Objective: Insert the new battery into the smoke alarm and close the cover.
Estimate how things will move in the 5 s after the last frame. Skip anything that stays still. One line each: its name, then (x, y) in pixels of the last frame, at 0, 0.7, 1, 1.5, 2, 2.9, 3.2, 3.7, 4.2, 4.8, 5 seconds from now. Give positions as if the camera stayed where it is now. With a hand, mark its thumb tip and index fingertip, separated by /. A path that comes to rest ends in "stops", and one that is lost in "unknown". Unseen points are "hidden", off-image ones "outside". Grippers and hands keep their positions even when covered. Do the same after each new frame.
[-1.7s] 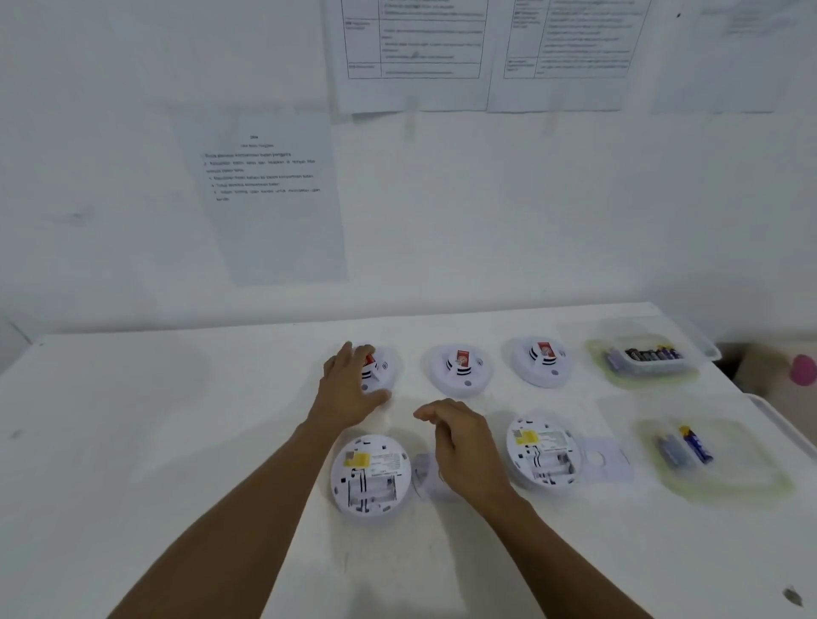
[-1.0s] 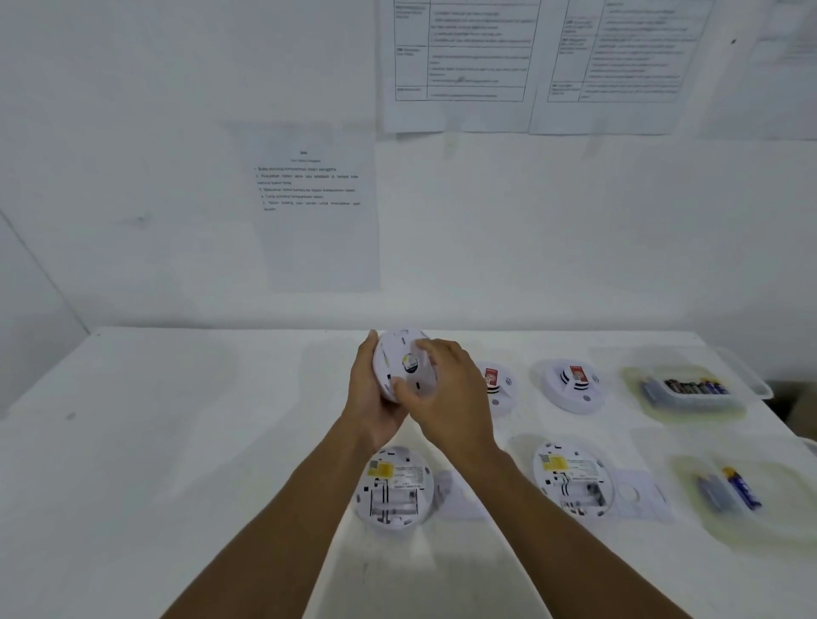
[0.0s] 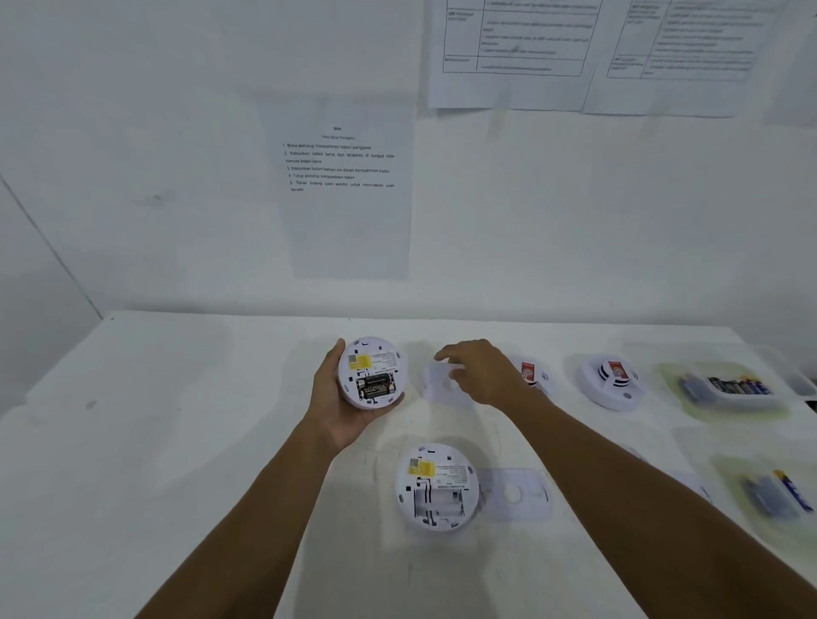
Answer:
white round smoke alarm: (371, 373) (375, 362) (389, 377) (470, 411) (652, 443) (746, 468) (743, 464) (730, 454) (726, 450) (756, 454) (749, 455)
black AA battery: (375, 380) (379, 371) (402, 391) (487, 433) (680, 473) outside (812, 499) stops
black AA battery: (377, 391) (383, 381) hidden hidden hidden (749, 492) (747, 488) (738, 477) (730, 473) (762, 480) (779, 486)
left hand: (348, 343)/(383, 346) (348, 333)/(390, 336) (363, 347)/(414, 355) (453, 380)/(496, 391) (632, 408)/(697, 431) (731, 431)/(740, 419) (731, 427)/(739, 415) (727, 422)/(721, 405) (708, 418)/(721, 409) (746, 425)/(757, 415) (739, 425)/(748, 415)
right hand: (456, 371)/(440, 358) (400, 362)/(402, 342) (389, 398)/(399, 381) (472, 446)/(486, 429) (681, 485)/(684, 467) outside outside (805, 490)/(790, 478) (789, 475)/(796, 479) (813, 476)/outside (803, 476)/outside

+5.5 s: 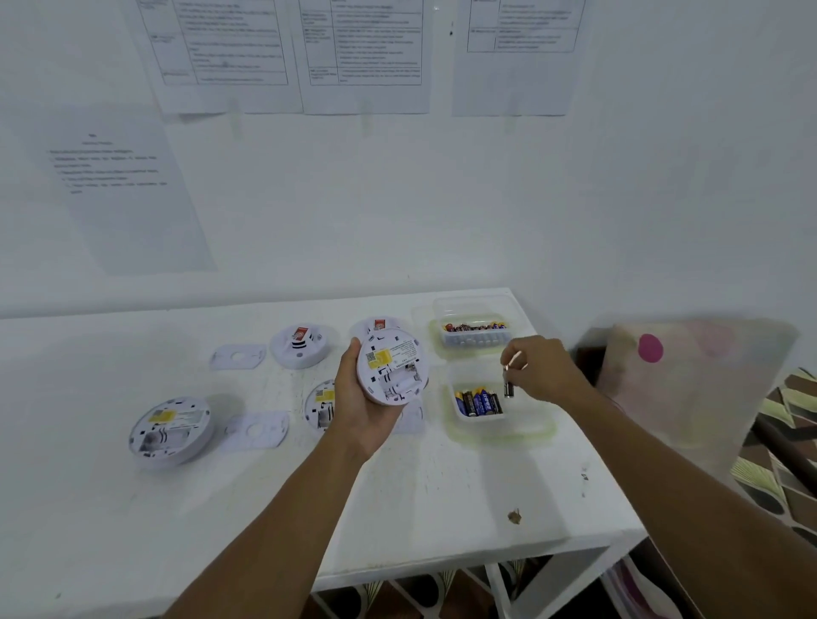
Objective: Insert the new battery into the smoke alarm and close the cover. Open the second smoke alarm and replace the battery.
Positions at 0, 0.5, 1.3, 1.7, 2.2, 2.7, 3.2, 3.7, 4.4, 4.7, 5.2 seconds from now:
white round smoke alarm: (392, 368) (397, 372) (395, 371) (367, 369) (241, 349) (184, 354) (186, 346) stops
white round smoke alarm: (299, 345) (299, 345) (299, 345) (299, 345) (299, 345) (299, 345) (299, 345) (304, 344) (274, 316) (264, 319) (243, 315)
white plastic cover plate: hidden hidden hidden hidden hidden hidden hidden hidden (281, 313) (275, 312) (326, 352)
black AA battery: (508, 384) (506, 400) stops
red AA battery: hidden hidden hidden hidden hidden hidden hidden hidden hidden (254, 321) (233, 317)
red AA battery: hidden hidden hidden hidden hidden hidden hidden hidden hidden (262, 333) (240, 329)
left hand: (363, 341)/(396, 334) (371, 344)/(401, 339) (368, 343)/(402, 337) (334, 341)/(373, 338) (213, 332)/(219, 342) (162, 339)/(164, 344) (172, 323)/(169, 321) (312, 362)/(312, 327) (250, 291)/(290, 296) (239, 297)/(276, 297) (208, 293)/(249, 294)
right hand: (506, 376)/(504, 371) (502, 390)/(502, 389) (484, 376)/(488, 373) (398, 364)/(399, 354) (264, 345)/(271, 346) (268, 343)/(272, 336) (279, 369)/(303, 320) (342, 344)/(326, 319) (255, 317)/(285, 291) (263, 317)/(269, 303) (331, 328)/(321, 320)

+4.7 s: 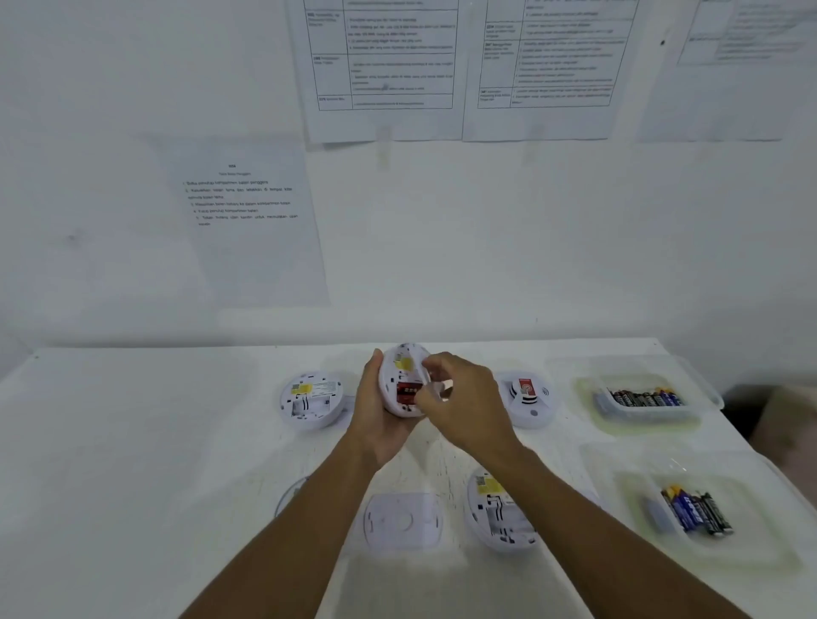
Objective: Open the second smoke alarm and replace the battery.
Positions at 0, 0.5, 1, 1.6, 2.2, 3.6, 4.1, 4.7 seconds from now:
white round smoke alarm: (406, 379) (375, 369) (384, 368) (394, 374) (429, 402) (605, 453) (584, 447) (584, 445)
white plastic cover plate: (425, 375) (460, 412) stops
red AA battery: (408, 388) (376, 377) (385, 378) (405, 383) (437, 420) (731, 512) stops
red AA battery: (408, 398) (376, 387) (386, 388) hidden hidden (630, 486) (607, 479) (632, 491)
left hand: (383, 354)/(422, 354) (345, 346)/(382, 345) (358, 344)/(393, 342) (375, 357)/(412, 352) (409, 381)/(449, 379) (595, 428)/(623, 414) (570, 420)/(591, 414) (566, 421)/(591, 414)
right hand: (422, 386)/(423, 367) (471, 388)/(455, 375) (447, 392)/(444, 379) (391, 391)/(402, 375) (429, 431)/(430, 412) (732, 474)/(728, 479) (658, 493)/(645, 482) (659, 479)/(665, 485)

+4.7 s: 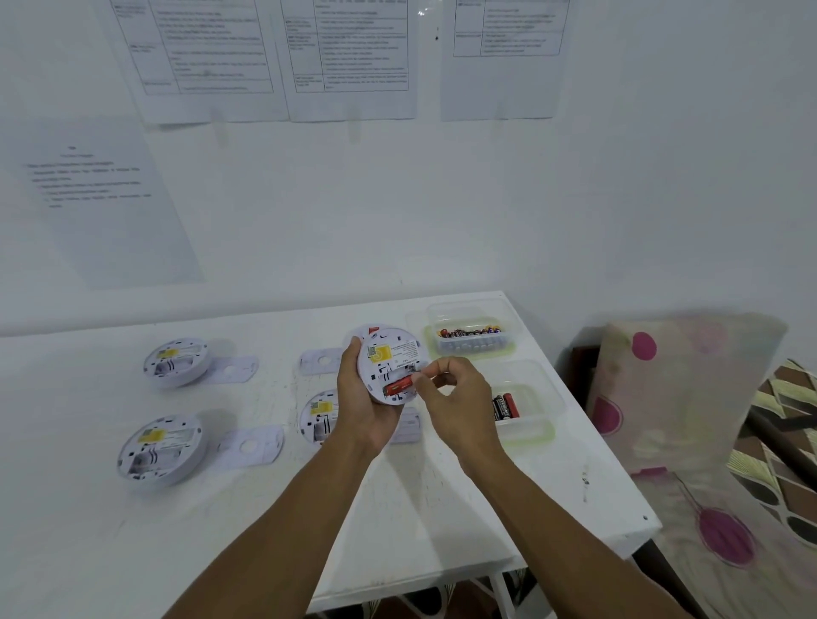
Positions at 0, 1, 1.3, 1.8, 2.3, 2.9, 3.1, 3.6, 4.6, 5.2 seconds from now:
white round smoke alarm: (392, 365) (401, 367) (382, 360) (295, 351) (283, 356) stops
white round smoke alarm: (369, 334) (369, 334) (369, 334) (369, 334) (369, 334) (369, 334) (378, 343) (367, 322) (340, 325) (338, 336)
white plastic cover plate: hidden hidden hidden hidden hidden hidden hidden (376, 320) (347, 324) (345, 333)
red AA battery: (400, 384) (528, 403) stops
left hand: (360, 341)/(394, 339) (381, 335)/(406, 333) (361, 335)/(383, 333) (266, 344)/(272, 343) (257, 351)/(254, 340) (356, 346)/(350, 318) (393, 362)/(379, 327) (352, 298)/(384, 303) (325, 302)/(359, 306) (327, 309)/(359, 318)
right hand: (418, 373)/(422, 376) (506, 371)/(509, 375) (425, 346)/(420, 352) (322, 346)/(323, 346) (301, 351)/(308, 344) (410, 327)/(392, 327) (427, 331)/(406, 333) (371, 325)/(379, 308) (329, 333)/(348, 307) (324, 348)/(346, 311)

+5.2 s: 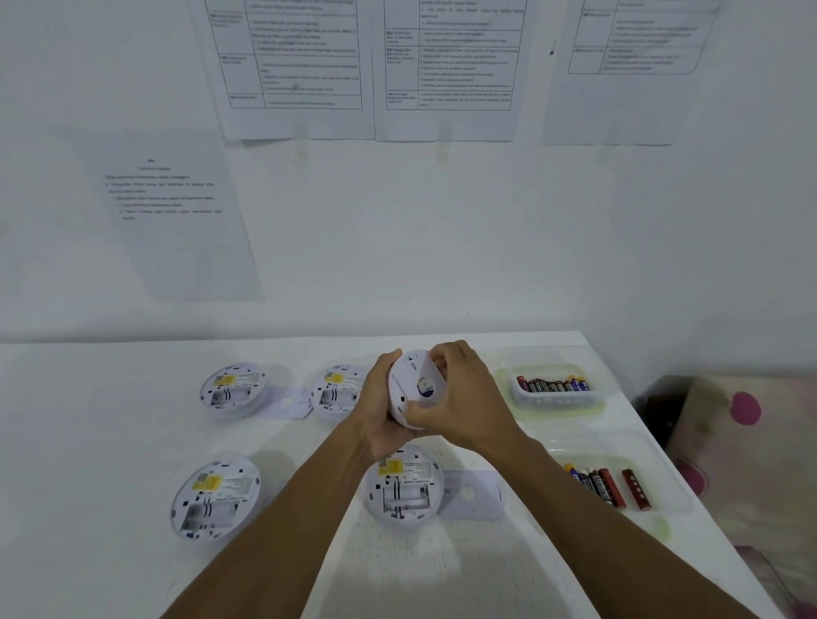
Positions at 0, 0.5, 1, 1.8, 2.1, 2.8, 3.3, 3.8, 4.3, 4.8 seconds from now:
white round smoke alarm: (416, 387) (422, 380) (396, 379) (391, 372) (400, 373) (488, 433) (503, 445) (505, 437) (518, 447) (508, 441)
white plastic cover plate: (425, 385) (439, 376) (464, 387) (456, 396) hidden hidden hidden hidden hidden hidden
blue and yellow AA battery: hidden hidden (399, 388) (396, 380) (406, 381) (495, 442) (516, 461) (622, 464) (626, 487) (626, 487)
blue and yellow AA battery: hidden hidden (402, 398) (398, 391) (408, 391) hidden hidden (510, 458) (521, 471) (514, 463)
left hand: (405, 354)/(439, 367) (404, 349)/(444, 360) (374, 351)/(411, 357) (368, 347)/(409, 353) (374, 346)/(413, 349) (455, 397)/(502, 403) (468, 409)/(513, 415) (468, 401)/(500, 400) (486, 411)/(515, 408) (474, 410)/(506, 403)
right hand: (405, 405)/(428, 360) (430, 385)/(436, 376) (486, 369)/(469, 369) (465, 408)/(453, 413) (434, 374)/(432, 365) (490, 451)/(494, 437) (504, 475)/(505, 456) (613, 444)/(613, 445) (622, 440)/(618, 444) (548, 473)/(531, 459)

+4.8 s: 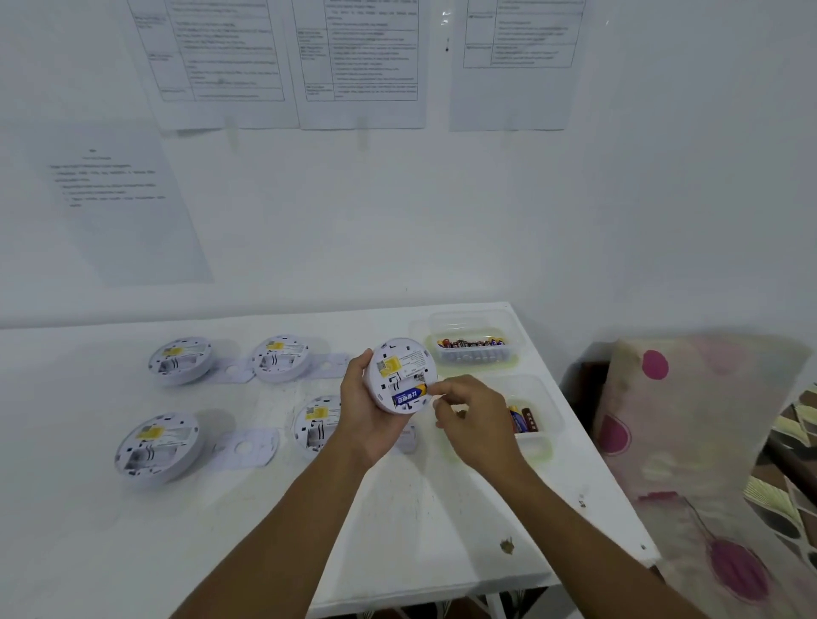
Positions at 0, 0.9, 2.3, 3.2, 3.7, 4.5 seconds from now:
white round smoke alarm: (401, 375) (391, 366) (393, 358) (390, 326) (382, 322) (382, 325)
blue and yellow AA battery: (408, 394) (491, 392) hidden (511, 412) stops
black and silver AA battery: hidden hidden hidden (438, 309) (388, 333) (389, 340)
left hand: (378, 354)/(410, 350) (366, 342)/(399, 339) (369, 329)/(405, 334) (369, 306)/(399, 306) (357, 303)/(392, 301) (358, 303)/(387, 305)
right hand: (440, 403)/(424, 391) (491, 381)/(492, 375) (429, 344)/(430, 348) (444, 300)/(447, 298) (401, 323)/(403, 320) (471, 345)/(465, 335)

